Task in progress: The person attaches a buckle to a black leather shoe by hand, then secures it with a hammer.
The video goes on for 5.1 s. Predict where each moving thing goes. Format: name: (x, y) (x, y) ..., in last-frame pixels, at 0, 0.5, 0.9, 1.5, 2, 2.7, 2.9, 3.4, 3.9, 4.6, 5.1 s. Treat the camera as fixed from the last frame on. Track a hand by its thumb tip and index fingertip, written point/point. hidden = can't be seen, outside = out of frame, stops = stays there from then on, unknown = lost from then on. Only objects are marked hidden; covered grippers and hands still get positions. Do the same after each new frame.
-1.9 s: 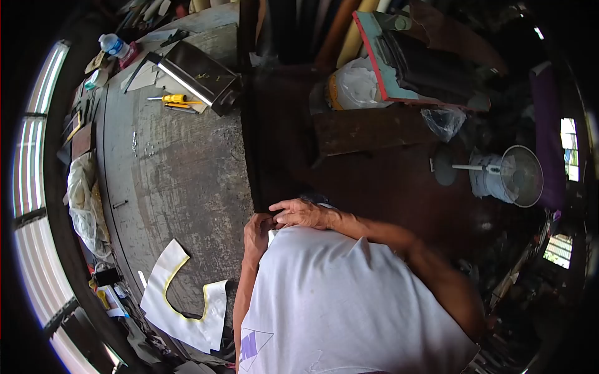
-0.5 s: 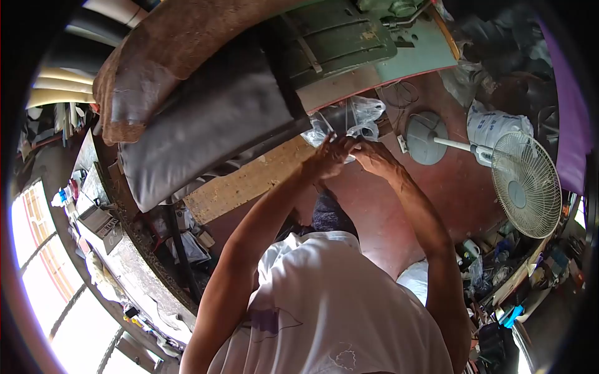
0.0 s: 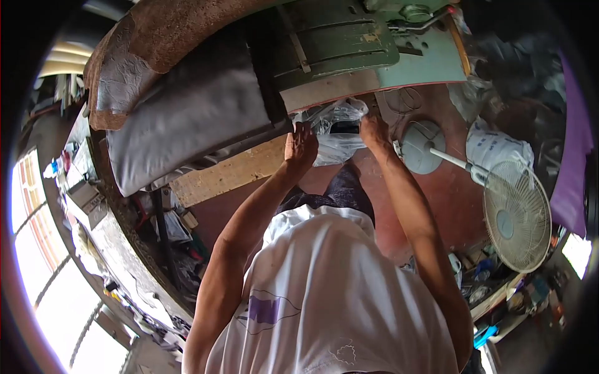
clear plastic bag: (337, 131) (332, 136) (324, 133) (326, 128) (317, 118) (317, 118) (317, 118) (317, 118) hidden hidden hidden
black leather shoe: (344, 127) (344, 127) (327, 135) (335, 138) (284, 201) (205, 285) (194, 303) (150, 292) (115, 281) (113, 273) (114, 261)
left hand: (310, 141)/(308, 132) (328, 156)/(329, 125) (316, 153)/(315, 131) (313, 149)/(304, 129) (307, 205)/(292, 177) (230, 281)/(217, 269) (214, 299)/(202, 290) (154, 287)/(154, 280) (115, 282)/(118, 276) (109, 280)/(111, 275) (118, 262)/(118, 264)
right hand: (361, 123)/(364, 122) (368, 167)/(364, 161) (336, 142)/(332, 130) (355, 153)/(352, 150) (318, 207)/(303, 202) (214, 285)/(202, 287) (197, 305)/(190, 307) (160, 298)/(156, 300) (111, 275)/(111, 274) (109, 267)/(111, 266) (114, 258)/(115, 255)

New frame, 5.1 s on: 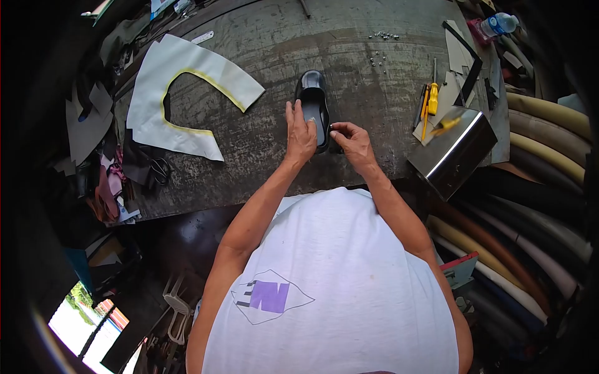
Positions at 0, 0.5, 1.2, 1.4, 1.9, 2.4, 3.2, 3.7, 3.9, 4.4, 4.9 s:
left hand: (310, 120)/(297, 101) (318, 133)/(318, 122) (321, 130)/(321, 122) (322, 131)/(322, 122) (328, 139)/(324, 122) (325, 133)/(324, 124) (321, 129)/(319, 124) (317, 127)/(318, 123) (318, 125)/(319, 122) (323, 126)/(322, 124) (320, 130)/(321, 125)
right hand: (332, 133)/(331, 127) (324, 133)/(324, 127) (331, 125)/(330, 126) (330, 125)/(329, 127) (329, 125)/(328, 130) (331, 128)/(331, 126) (333, 130)/(334, 125) (345, 128)/(343, 126) (346, 128)/(343, 126) (347, 129)/(348, 128) (323, 132)/(328, 128)

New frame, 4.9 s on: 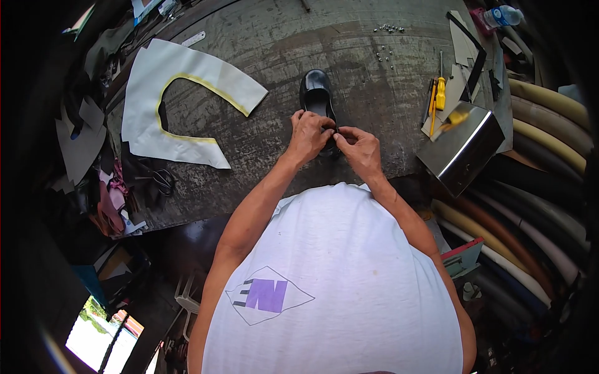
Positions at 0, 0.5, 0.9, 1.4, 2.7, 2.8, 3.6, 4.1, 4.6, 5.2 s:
thin black leather strap: hidden hidden hidden hidden (342, 142) (341, 141) (357, 202) (362, 180) (354, 191) (358, 180)
left hand: (331, 133)/(331, 127) (334, 131)/(333, 126) (327, 123)/(335, 122) (335, 125)/(346, 127) (326, 128)/(333, 126) (325, 131)/(334, 129) (341, 157)/(353, 159) (364, 158)/(365, 157) (365, 164)/(367, 164) (367, 179)/(368, 173)
right hand: (336, 136)/(340, 131) (342, 134)/(341, 129) (339, 135)/(341, 126) (350, 128)/(346, 119) (346, 140)/(347, 127) (345, 140)/(346, 127) (374, 172)/(364, 148) (374, 167)/(375, 146) (374, 169)/(377, 159) (377, 181)/(380, 173)

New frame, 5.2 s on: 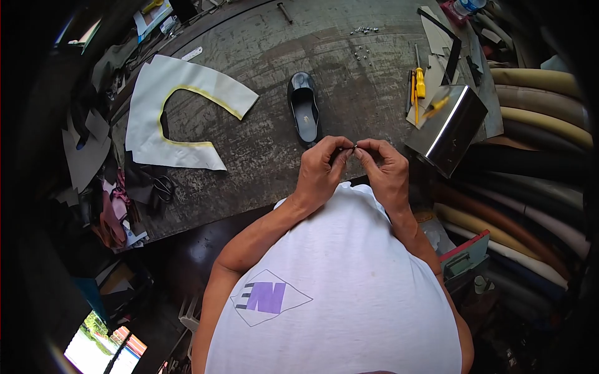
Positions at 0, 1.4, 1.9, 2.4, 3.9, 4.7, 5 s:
thin black leather strap: (341, 155) (340, 151) (346, 145) (333, 146) (347, 119) stops
left hand: (348, 152)/(349, 146) (349, 153)/(350, 143) (352, 146)/(350, 138) (336, 137)/(334, 134) (278, 132)/(276, 143) (299, 127)/(291, 126) (295, 127)/(291, 125)
right hand: (359, 153)/(361, 145) (364, 148)/(364, 133) (366, 138)/(363, 126) (381, 129)/(379, 118) (370, 131)/(371, 128) (362, 60)/(364, 57) (356, 53)/(358, 49)

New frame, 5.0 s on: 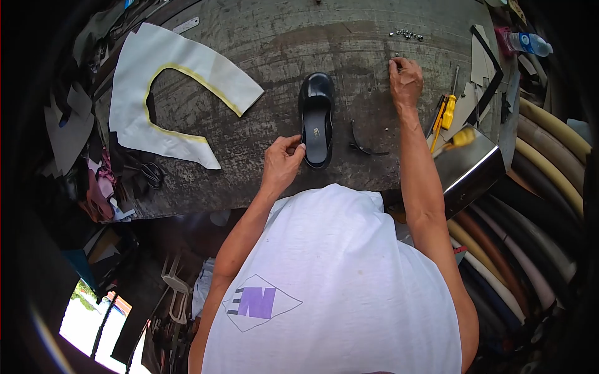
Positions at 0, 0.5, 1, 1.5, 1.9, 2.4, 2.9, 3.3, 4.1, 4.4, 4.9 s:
left hand: (304, 145)/(299, 138) (294, 143)/(296, 132) (290, 143)/(293, 139) (293, 146)/(294, 144) (299, 144)/(301, 142) (301, 143)/(303, 142) (299, 142)/(298, 144) (304, 143)/(303, 144) (303, 144)/(303, 143) (297, 142)/(299, 142) (294, 142)/(297, 140)
right hand: (392, 62)/(395, 58) (308, 128)/(313, 122) (307, 141)/(307, 139) (306, 144)/(305, 139) (308, 144)/(308, 139) (308, 145)/(311, 141) (347, 125)/(350, 123) (394, 133)/(395, 130) (389, 131)/(389, 128) (314, 139)/(312, 134) (306, 142)/(303, 135)

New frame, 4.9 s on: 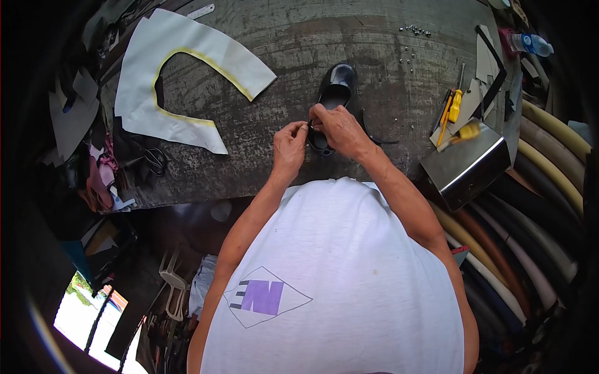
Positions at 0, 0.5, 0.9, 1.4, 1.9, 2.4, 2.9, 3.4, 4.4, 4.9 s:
right hand: (318, 126)/(315, 118) (317, 123)/(314, 111) (319, 124)/(315, 115) (318, 126)/(314, 117) (322, 127)/(320, 117) (322, 128)/(325, 125) stops

